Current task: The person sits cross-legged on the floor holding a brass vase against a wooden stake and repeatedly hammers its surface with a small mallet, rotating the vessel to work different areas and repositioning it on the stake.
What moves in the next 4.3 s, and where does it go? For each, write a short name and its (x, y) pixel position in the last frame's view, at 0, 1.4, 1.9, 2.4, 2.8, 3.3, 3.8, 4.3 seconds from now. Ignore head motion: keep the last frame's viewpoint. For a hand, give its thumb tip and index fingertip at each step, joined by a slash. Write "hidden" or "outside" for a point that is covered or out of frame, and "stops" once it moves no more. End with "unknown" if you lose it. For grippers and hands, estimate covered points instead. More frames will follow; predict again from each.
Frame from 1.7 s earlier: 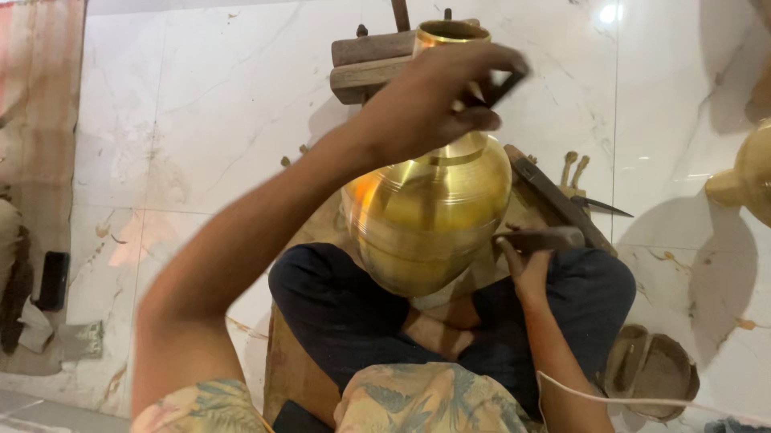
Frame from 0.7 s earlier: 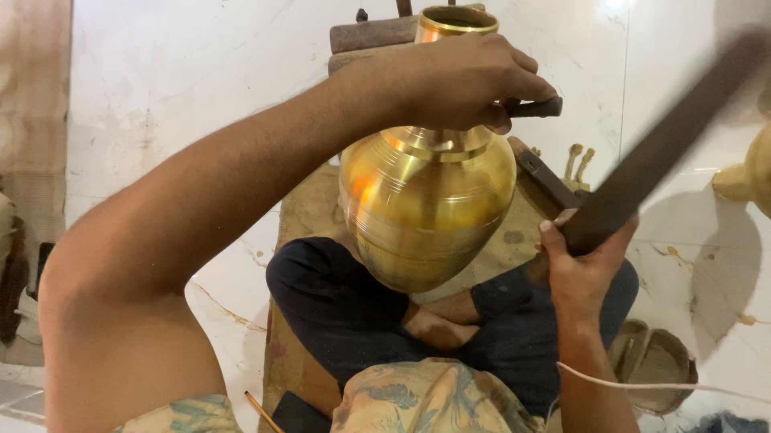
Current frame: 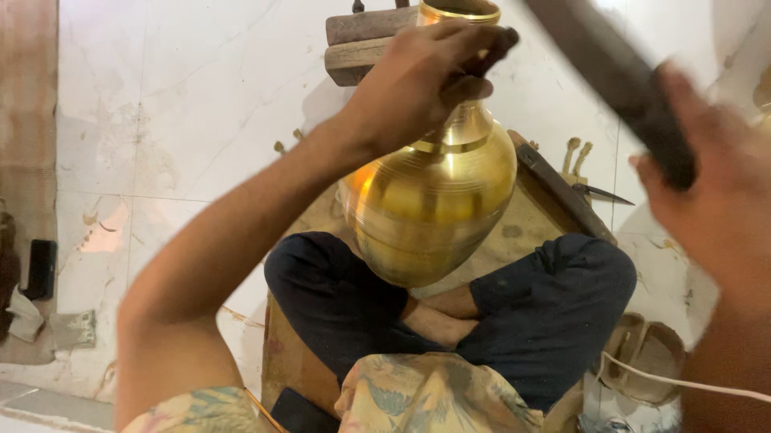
small dark metal chisel: (494, 51) (522, 99) (283, 130) (299, 83) (342, 101) (254, 158) (320, 71) (498, 48)
long dark wooden mallet stick: (614, 78) (691, 173) (611, 226) (633, 224) (657, 228) (649, 218) (593, 202) (682, 136)
left hand: (488, 85)/(503, 34) (500, 113)/(525, 94) (295, 125)/(284, 105) (307, 80)/(299, 62) (350, 99)/(343, 82) (255, 155)/(251, 137) (342, 96)/(315, 47) (490, 83)/(513, 14)
right hand: (644, 172)/(679, 91) (580, 228)/(664, 194) (583, 280)/(616, 241) (590, 275)/(624, 250) (599, 271)/(623, 264) (596, 257)/(618, 257) (566, 238)/(620, 213) (586, 194)/(650, 167)

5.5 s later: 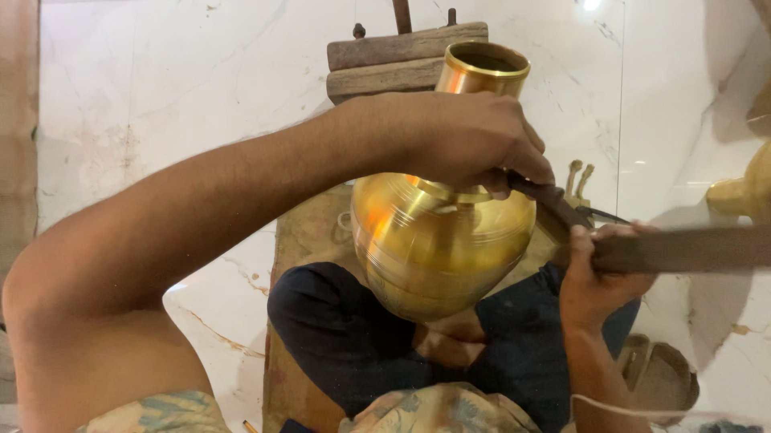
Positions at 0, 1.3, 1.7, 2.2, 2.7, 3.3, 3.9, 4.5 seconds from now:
small dark metal chisel: (530, 189) (405, 47) (374, 112) (352, 98) (551, 128) (549, 132) (538, 120) (446, 115)
long dark wooden mallet stick: (681, 250) (686, 121) (558, 258) (577, 219) (562, 223) (640, 189) (698, 162) (586, 106)
left hand: (505, 199)/(539, 184) (438, 69)/(431, 34) (371, 86)/(377, 84) (381, 103)/(357, 60) (529, 153)/(567, 121) (525, 157)/(573, 120) (521, 140)/(560, 103) (478, 128)/(455, 103)
right hand: (582, 229)/(627, 226) (624, 207)/(713, 133) (495, 298)/(549, 255) (520, 269)/(556, 227) (542, 277)/(596, 231) (575, 244)/(650, 201) (604, 219)/(686, 159) (687, 133)/(647, 86)

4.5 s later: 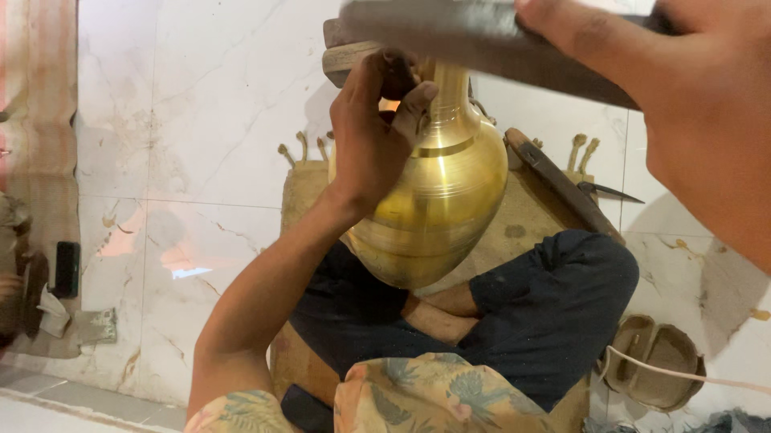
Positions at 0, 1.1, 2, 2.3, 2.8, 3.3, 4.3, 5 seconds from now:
small dark metal chisel: (400, 72) (509, 129) (494, 94) (496, 145) (489, 93) (495, 112) (329, 32) (405, 58)
long dark wooden mallet stick: (512, 48) (568, 189) (597, 113) (626, 196) (645, 164) (636, 206) (628, 146) (601, 183)
left hand: (432, 84)/(409, 60) (480, 128)/(500, 117) (479, 110)/(515, 75) (468, 148)/(485, 142) (478, 118)/(510, 92) (471, 132)/(514, 96) (336, 30)/(334, 18) (434, 87)/(442, 18)
right hand: (614, 71)/(562, 21) (541, 223)/(588, 186) (561, 177)/(632, 123) (531, 210)/(584, 194) (547, 204)/(628, 185) (588, 199)/(690, 176) (531, 208)/(591, 168) (527, 225)/(562, 198)

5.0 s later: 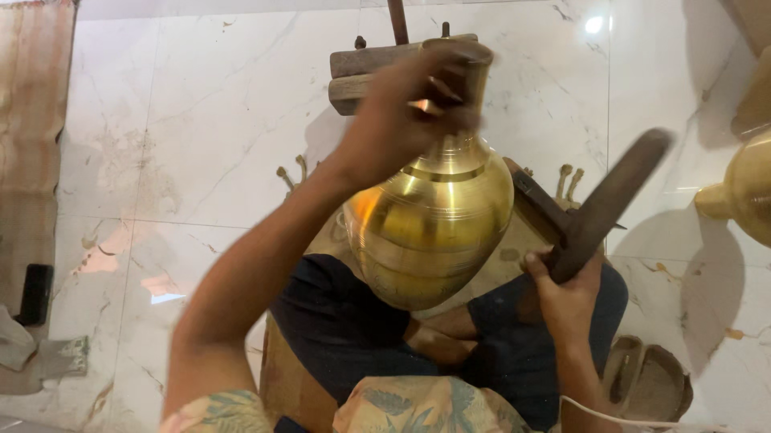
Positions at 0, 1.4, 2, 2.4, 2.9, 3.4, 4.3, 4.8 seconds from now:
small dark metal chisel: (436, 96) (524, 132) (432, 96) (429, 101) (477, 96) (528, 103) (516, 153) (511, 168)
long dark wooden mallet stick: (601, 214) (655, 193) (547, 79) (681, 75) (661, 111) (599, 196) (642, 197) (638, 256)
left hand: (462, 124)/(473, 64) (499, 152)/(537, 118) (457, 117)/(444, 84) (459, 116)/(440, 92) (481, 119)/(488, 84) (510, 130)/(536, 103) (494, 164)/(529, 144) (489, 178)/(515, 164)
right hand: (533, 252)/(564, 227) (565, 229)/(653, 193) (648, 118)/(609, 74) (632, 98)/(628, 100) (625, 154)/(656, 85) (542, 254)/(611, 220) (560, 234)/(645, 214) (547, 254)/(612, 240)

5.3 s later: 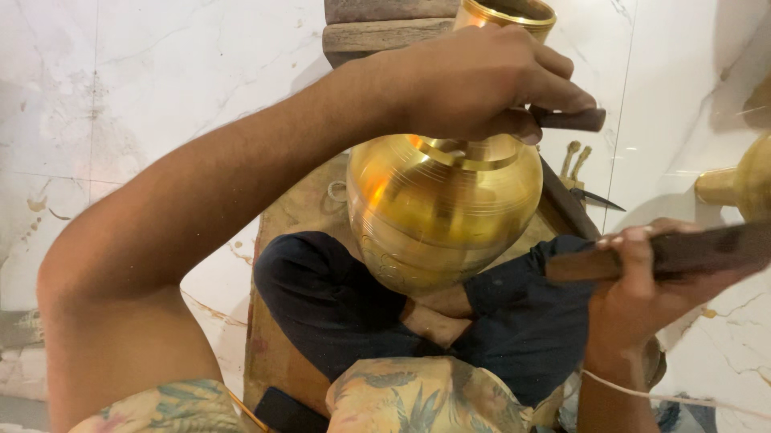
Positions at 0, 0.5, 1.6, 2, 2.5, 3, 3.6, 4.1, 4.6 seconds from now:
small dark metal chisel: (565, 119) (544, 69) (344, 98) (317, 127) (271, 112) (565, 77) (557, 105) (553, 102) (543, 84)
long dark wooden mallet stick: (669, 254) (719, 117) (557, 221) (565, 185) (561, 217) (619, 183) (607, 165) (675, 183) (623, 128)
left hand: (529, 140)/(589, 100) (524, 105)/(557, 54) (336, 78)/(348, 65) (307, 121)/(317, 109) (279, 102)/(262, 85) (537, 101)/(588, 59) (531, 123)/(580, 92) (526, 121)/(571, 91) (520, 97)/(559, 68)
right hand: (627, 232)/(761, 242) (649, 176)/(682, 164) (494, 262)/(532, 218) (514, 232)/(537, 194) (490, 220)/(498, 213) (535, 242)/(589, 209) (556, 216)/(625, 183) (562, 219)/(609, 189) (593, 202)/(651, 159)

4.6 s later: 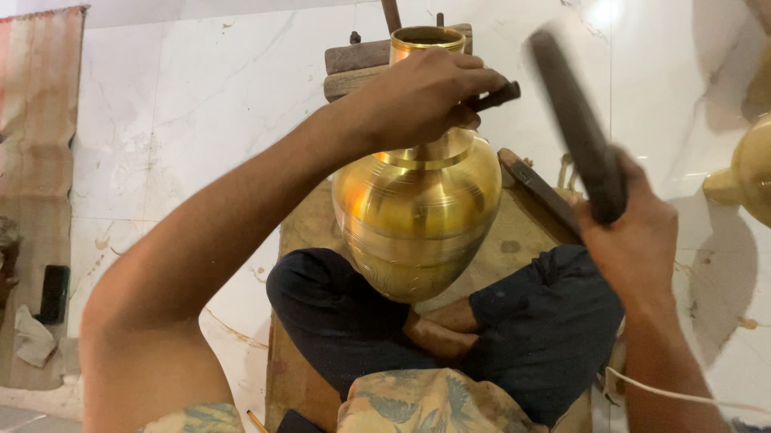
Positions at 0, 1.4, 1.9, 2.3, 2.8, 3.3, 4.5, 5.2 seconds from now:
small dark metal chisel: (492, 99) (436, 82) (500, 122) (463, 79) (491, 115) (485, 149) (422, 82) (320, 119)
long dark wooden mallet stick: (578, 130) (619, 64) (556, 178) (662, 132) (605, 149) (630, 210) (567, 72) (534, 216)
left hand: (474, 112)/(502, 84) (451, 104)/(444, 70) (480, 120)/(501, 111) (461, 112)/(474, 53) (477, 131)/(513, 99) (465, 160)/(502, 145) (435, 93)/(431, 58) (318, 107)/(322, 100)
right hand: (564, 200)/(609, 154) (609, 117)/(639, 44) (539, 239)/(580, 207) (587, 190)/(671, 141) (558, 202)/(615, 162) (543, 219)/(592, 211) (608, 141)/(638, 75) (491, 251)/(526, 207)

